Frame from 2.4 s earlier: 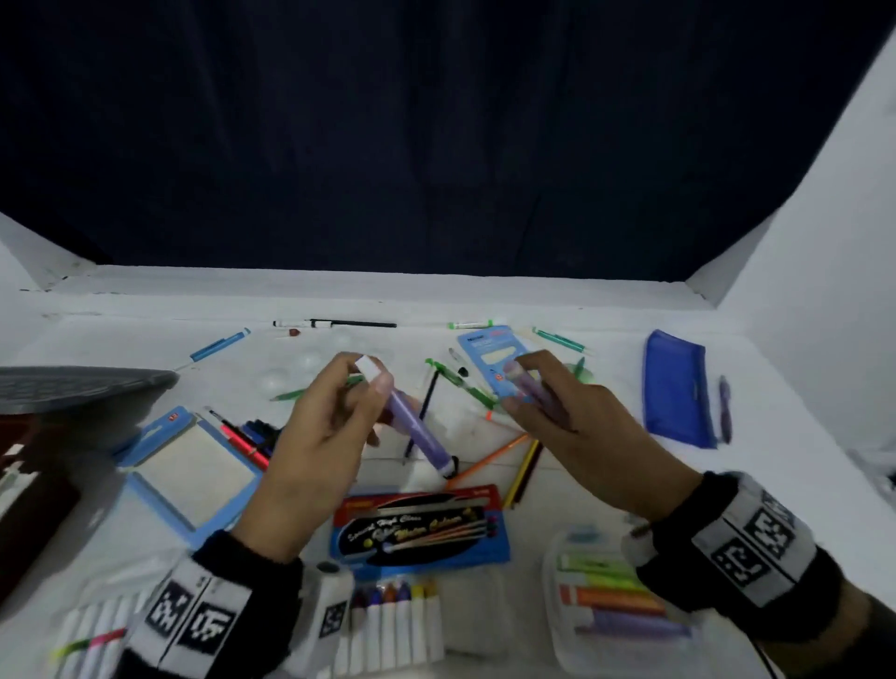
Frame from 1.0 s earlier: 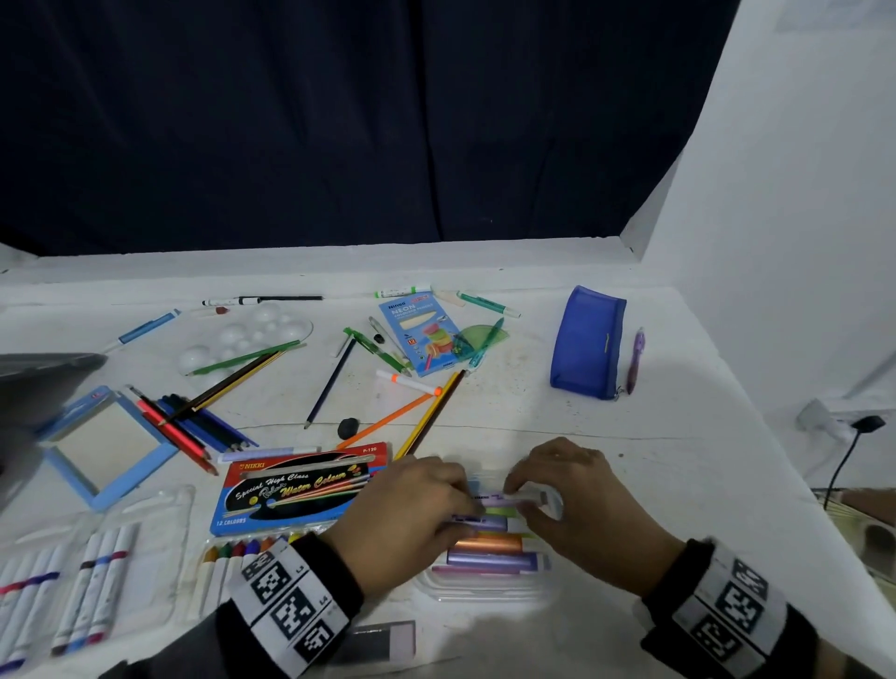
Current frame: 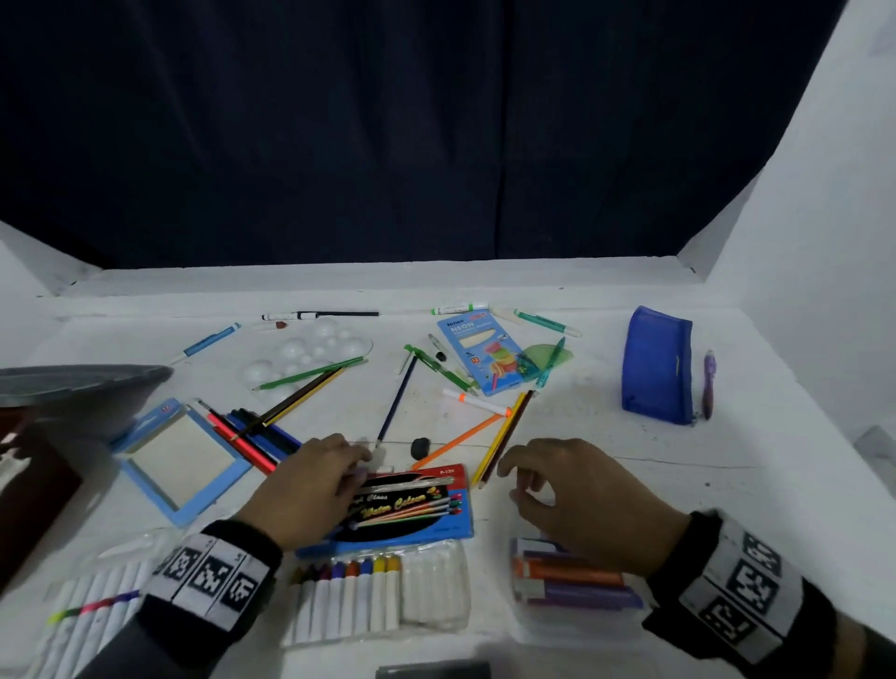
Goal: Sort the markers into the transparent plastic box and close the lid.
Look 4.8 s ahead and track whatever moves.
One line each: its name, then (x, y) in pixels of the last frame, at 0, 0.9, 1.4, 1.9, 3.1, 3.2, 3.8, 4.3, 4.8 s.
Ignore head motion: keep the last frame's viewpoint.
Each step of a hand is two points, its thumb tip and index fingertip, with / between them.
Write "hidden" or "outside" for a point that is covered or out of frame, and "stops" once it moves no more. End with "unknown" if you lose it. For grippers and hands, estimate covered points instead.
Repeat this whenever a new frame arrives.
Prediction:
pale lavender-blue highlighter: hidden (359, 477) (390, 433) (416, 402) (486, 474) (518, 515) (563, 586) (563, 585) hidden
teal green highlighter: (545, 323) (545, 323) (545, 323) (544, 321) (596, 384) (602, 386) (588, 562) (573, 561) (562, 560)
left hand: (366, 473)/(377, 459) (358, 477)/(362, 469) (397, 434)/(420, 423) (406, 428)/(423, 390) (477, 479)/(492, 459) (500, 513)/(507, 499) (538, 582)/(556, 565) (571, 590)/(572, 567) (560, 574)/(552, 555)
right hand: (502, 487)/(490, 471) (517, 520)/(496, 493) (529, 476)/(517, 463) (573, 336)/(570, 340) (593, 357)/(586, 370) (603, 389)/(578, 373) (614, 577)/(575, 546) (591, 575)/(562, 544) (559, 561)/(536, 539)

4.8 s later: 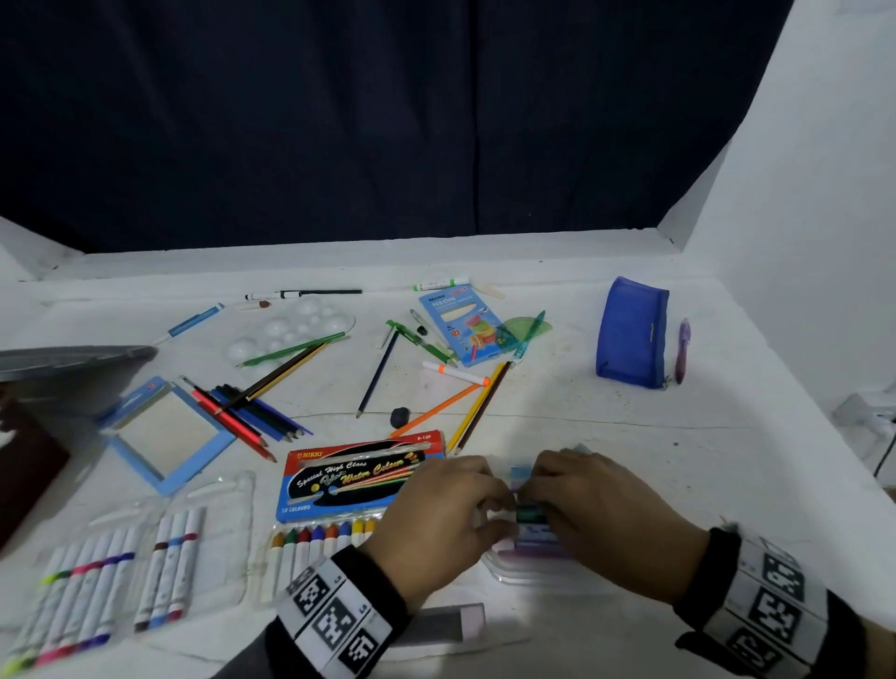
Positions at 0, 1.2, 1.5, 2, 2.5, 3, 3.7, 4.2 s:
teal green highlighter: (532, 514) hidden hidden hidden hidden hidden (565, 513) (565, 513)
blue highlighter: (192, 321) (192, 321) (202, 317) (218, 311) (221, 278) (487, 490) (579, 555) (571, 560)
left hand: (525, 523)/(520, 507) (217, 411)/(232, 386) (201, 316)/(200, 301) (210, 327)/(207, 315) (219, 305)/(224, 266) (471, 508)/(493, 470) (554, 554)/(573, 537) (549, 551)/(567, 533)
right hand: (525, 512)/(506, 494) (267, 379)/(266, 355) (269, 358)/(277, 351) (269, 345)/(277, 333) (281, 296)/(269, 292) (560, 421)/(549, 413) (596, 485)/(577, 462) (597, 484)/(580, 477)

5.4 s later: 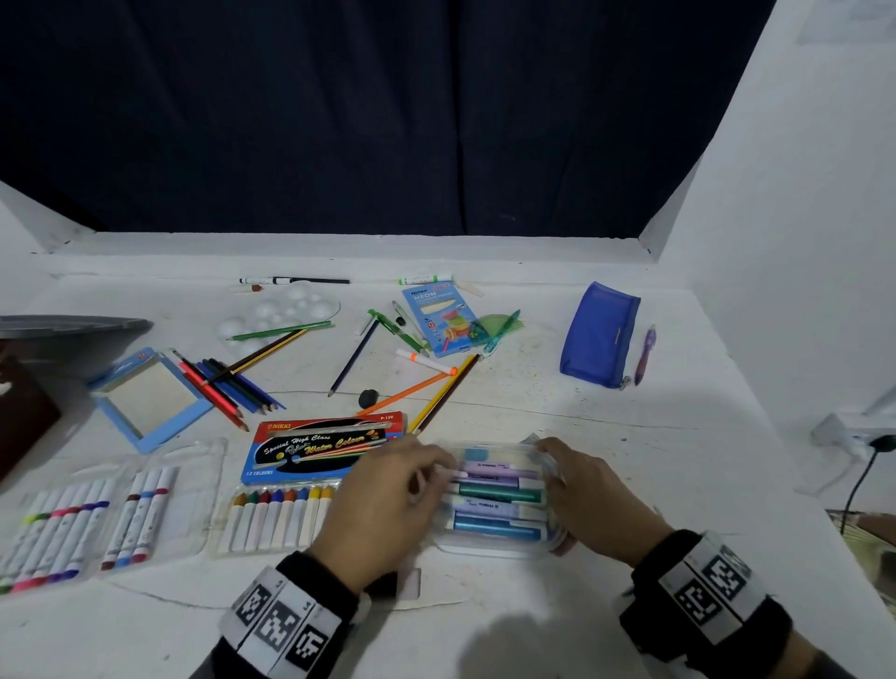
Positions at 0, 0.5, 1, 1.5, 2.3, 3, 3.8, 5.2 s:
pale lilac highlighter: (497, 470) (543, 452) (531, 489) hidden hidden hidden hidden hidden
pale lavender-blue highlighter: (496, 510) (549, 492) (536, 538) hidden hidden hidden hidden hidden
teal green highlighter: (497, 491) (548, 475) (537, 517) hidden hidden hidden hidden hidden
blue highlighter: (494, 528) (553, 512) (544, 560) hidden hidden hidden hidden hidden
transparent plastic box: (497, 498) (551, 485) (540, 522) (486, 542) (487, 530) (486, 530) (367, 491) outside
white plastic lid: (490, 546) (483, 512) (461, 454) (471, 495) (487, 517) (486, 518) (357, 472) outside
left hand: (455, 475)/(464, 469) (451, 488)/(436, 480) (427, 422)/(441, 406) (412, 454)/(430, 434) (437, 510)/(448, 460) (434, 551)/(435, 490) (209, 505)/(216, 476) outside
right hand: (543, 466)/(525, 450) (614, 456)/(589, 422) (583, 483)/(562, 461) (542, 466)/(518, 450) (513, 499)/(514, 471) (515, 501)/(509, 460) (373, 558)/(362, 419) outside

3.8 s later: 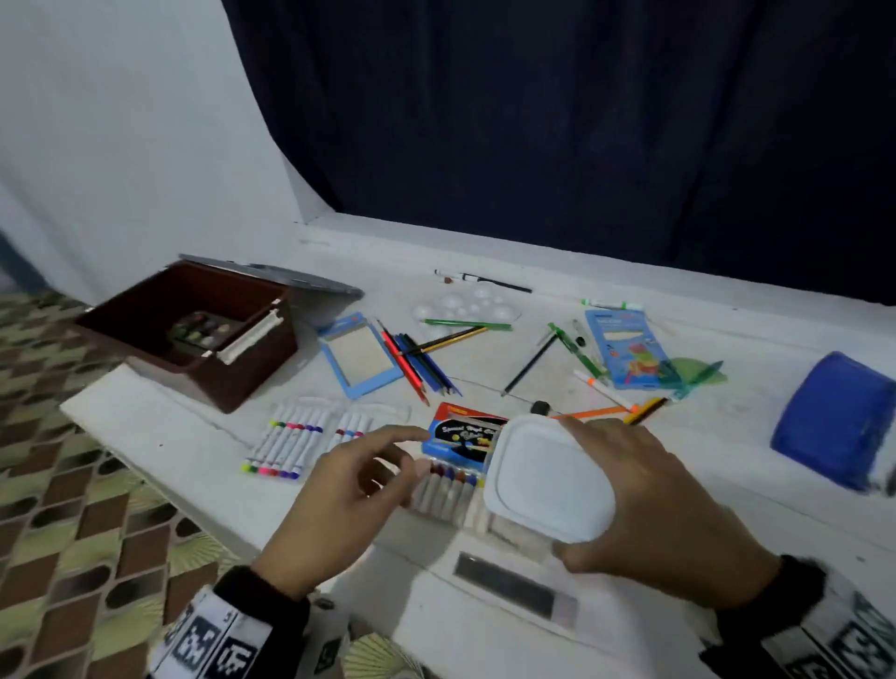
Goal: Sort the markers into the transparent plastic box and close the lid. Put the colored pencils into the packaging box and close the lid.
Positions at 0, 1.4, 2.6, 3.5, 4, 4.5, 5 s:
transparent plastic box: (546, 500) (204, 328) (220, 327) stops
white plastic lid: (549, 479) (206, 322) (225, 321) stops
paint tube with brown cap: (442, 279) (442, 279) (442, 279) (447, 231) (473, 418) (499, 493) (493, 511)
left hand: (427, 462)/(434, 440) (131, 289)/(153, 287) (396, 255)/(402, 254) (451, 235)/(448, 236) (478, 426)/(490, 402) (509, 500)/(516, 478) (503, 511)/(501, 493)
right hand: (561, 569)/(559, 429) (174, 344)/(218, 318) (475, 370)/(491, 364) (526, 356)/(520, 353) (542, 488)/(538, 458) (547, 524)/(537, 481) (527, 521)/(546, 494)

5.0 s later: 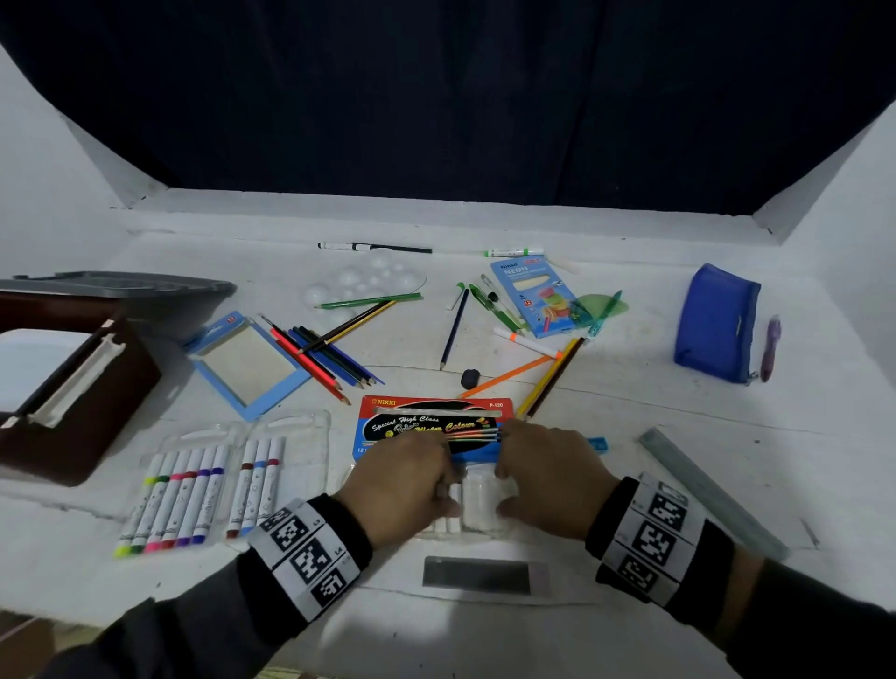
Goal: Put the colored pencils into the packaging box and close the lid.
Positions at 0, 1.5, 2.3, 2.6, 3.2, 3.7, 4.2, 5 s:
paint tube with light green cap: (456, 295) (463, 288) (429, 327) (446, 451) (470, 494) (467, 495) (465, 491) hidden
paint tube with black cap: (489, 287) hidden (521, 328) (498, 437) (484, 486) (480, 491) (479, 493) hidden
left hand: (464, 503)/(456, 483) (461, 290)/(458, 287) (437, 347)/(443, 312) (450, 472)/(460, 431) (487, 516)/(472, 470) (485, 523)/(483, 485) (481, 518)/(474, 460) (532, 326)/(534, 317)
right hand: (491, 506)/(502, 471) (490, 283)/(489, 288) (500, 337)/(493, 331) (504, 438)/(492, 430) (476, 489)/(475, 468) (472, 500)/(470, 465) (475, 513)/(474, 475) (575, 292)/(576, 296)

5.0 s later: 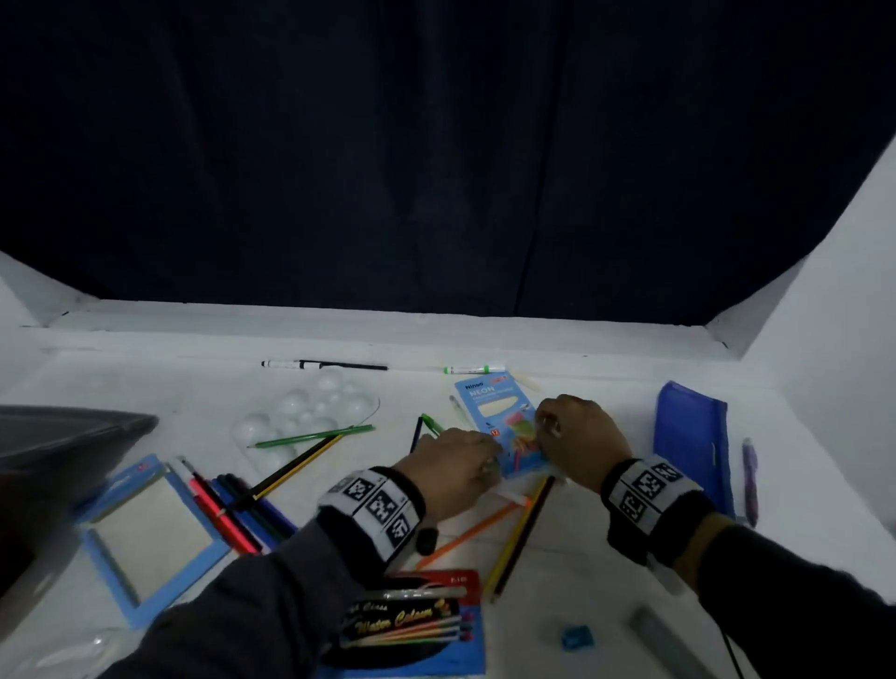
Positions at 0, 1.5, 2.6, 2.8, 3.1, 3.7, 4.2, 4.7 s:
clear tray of paint tubes: hidden outside outside outside outside outside (508, 600) (520, 676)
red and blue water colour box: (388, 605) (388, 605) (389, 599) (396, 591) (382, 584) (364, 566) (339, 613) (345, 639)
green pen: (440, 431) (458, 448) stops
left hand: (495, 473)/(497, 456) outside/(335, 673) (370, 668)/(402, 590) (377, 659)/(412, 584) (356, 649)/(391, 577) (356, 647)/(376, 543) outside/(344, 586) outside/(364, 604)
right hand: (540, 427)/(541, 430) outside/(454, 677) outside outside outside/(475, 668) outside/(463, 648) (476, 672)/(506, 562) outside/(486, 595)

